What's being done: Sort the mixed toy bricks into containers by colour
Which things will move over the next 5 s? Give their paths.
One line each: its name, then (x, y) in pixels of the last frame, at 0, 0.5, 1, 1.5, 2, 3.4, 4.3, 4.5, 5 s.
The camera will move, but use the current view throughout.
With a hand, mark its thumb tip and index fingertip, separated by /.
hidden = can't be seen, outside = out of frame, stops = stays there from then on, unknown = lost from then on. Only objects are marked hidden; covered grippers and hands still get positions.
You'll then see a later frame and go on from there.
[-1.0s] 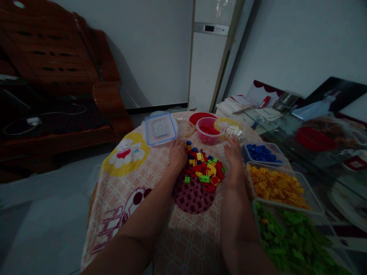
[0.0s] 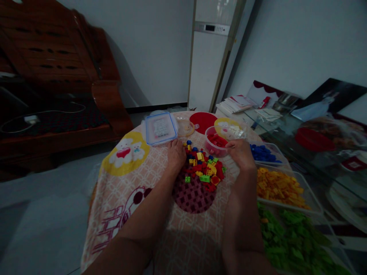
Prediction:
left hand: (182, 147)/(185, 145) (192, 145)/(193, 141) (203, 152)/(204, 155) (186, 144)/(188, 141) (181, 146)/(184, 143) (200, 150)/(204, 150) (199, 153)/(209, 153) (199, 154)/(205, 155) (201, 156)/(208, 157)
right hand: (229, 150)/(223, 149) (232, 153)/(228, 155) (215, 157)/(215, 165) (221, 154)/(219, 160) stops

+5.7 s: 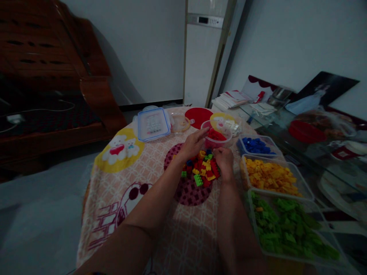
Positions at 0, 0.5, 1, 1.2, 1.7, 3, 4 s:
left hand: (202, 140)/(210, 129) (205, 154)/(206, 153) (198, 147)/(203, 146) (202, 154)/(205, 153) (199, 153)/(205, 152) (202, 152)/(203, 153) (207, 152)/(209, 151)

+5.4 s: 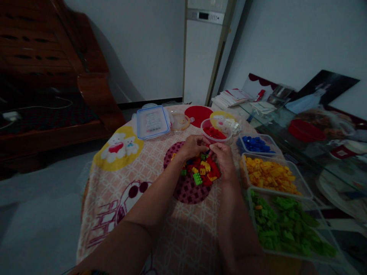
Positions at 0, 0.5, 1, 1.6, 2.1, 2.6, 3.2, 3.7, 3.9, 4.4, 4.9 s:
left hand: (209, 151)/(209, 146) (209, 150)/(209, 146) (211, 150)/(210, 146) (209, 148)/(213, 145) (204, 147)/(207, 146) (206, 146)/(206, 146) (209, 146)/(206, 146) (211, 136)/(205, 136) (210, 134)/(205, 133) (212, 138)/(213, 126) (216, 141)/(220, 129)

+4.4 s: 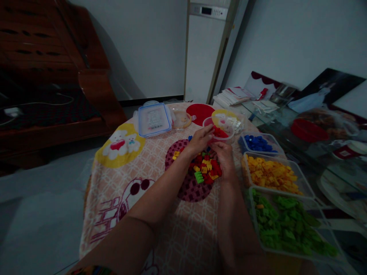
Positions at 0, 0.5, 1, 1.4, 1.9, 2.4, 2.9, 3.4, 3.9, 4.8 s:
left hand: (214, 136)/(216, 124) (218, 139)/(222, 128) (208, 144)/(212, 142) (209, 140)/(210, 140) (212, 135)/(213, 129) (207, 159)/(208, 157) (208, 147)/(207, 145) (211, 132)/(210, 124) (180, 146)/(180, 147) (197, 140)/(199, 140)

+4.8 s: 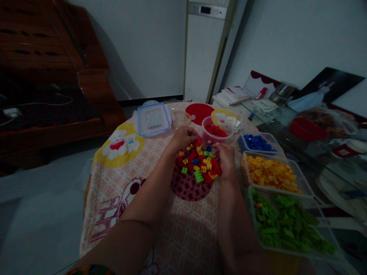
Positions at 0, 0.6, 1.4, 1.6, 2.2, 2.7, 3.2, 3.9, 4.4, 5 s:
red brick: (198, 142) (210, 128) hidden hidden hidden hidden hidden hidden hidden hidden
left hand: (196, 140)/(198, 139) (209, 132)/(208, 126) (195, 152)/(197, 151) (194, 150)/(198, 151) (209, 133)/(208, 127) (194, 145)/(196, 144) (192, 156)/(195, 154) (202, 134)/(200, 135) (214, 139)/(214, 136) (213, 164)/(216, 164)

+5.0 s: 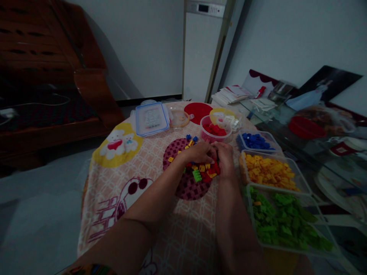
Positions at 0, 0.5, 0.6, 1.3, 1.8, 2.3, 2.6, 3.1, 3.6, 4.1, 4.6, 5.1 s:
long flat red brick: (215, 166) (207, 128) (214, 125) hidden hidden hidden hidden hidden hidden hidden hidden hidden
left hand: (211, 163)/(215, 163) (208, 130)/(206, 131) (208, 129)/(207, 128) (193, 148)/(196, 151) (197, 149)/(196, 153) (192, 152)/(193, 153) (192, 156)/(193, 153) (198, 142)/(199, 140) (205, 131)/(205, 125) (196, 156)/(197, 155) (197, 149)/(202, 149) (209, 131)/(207, 124)

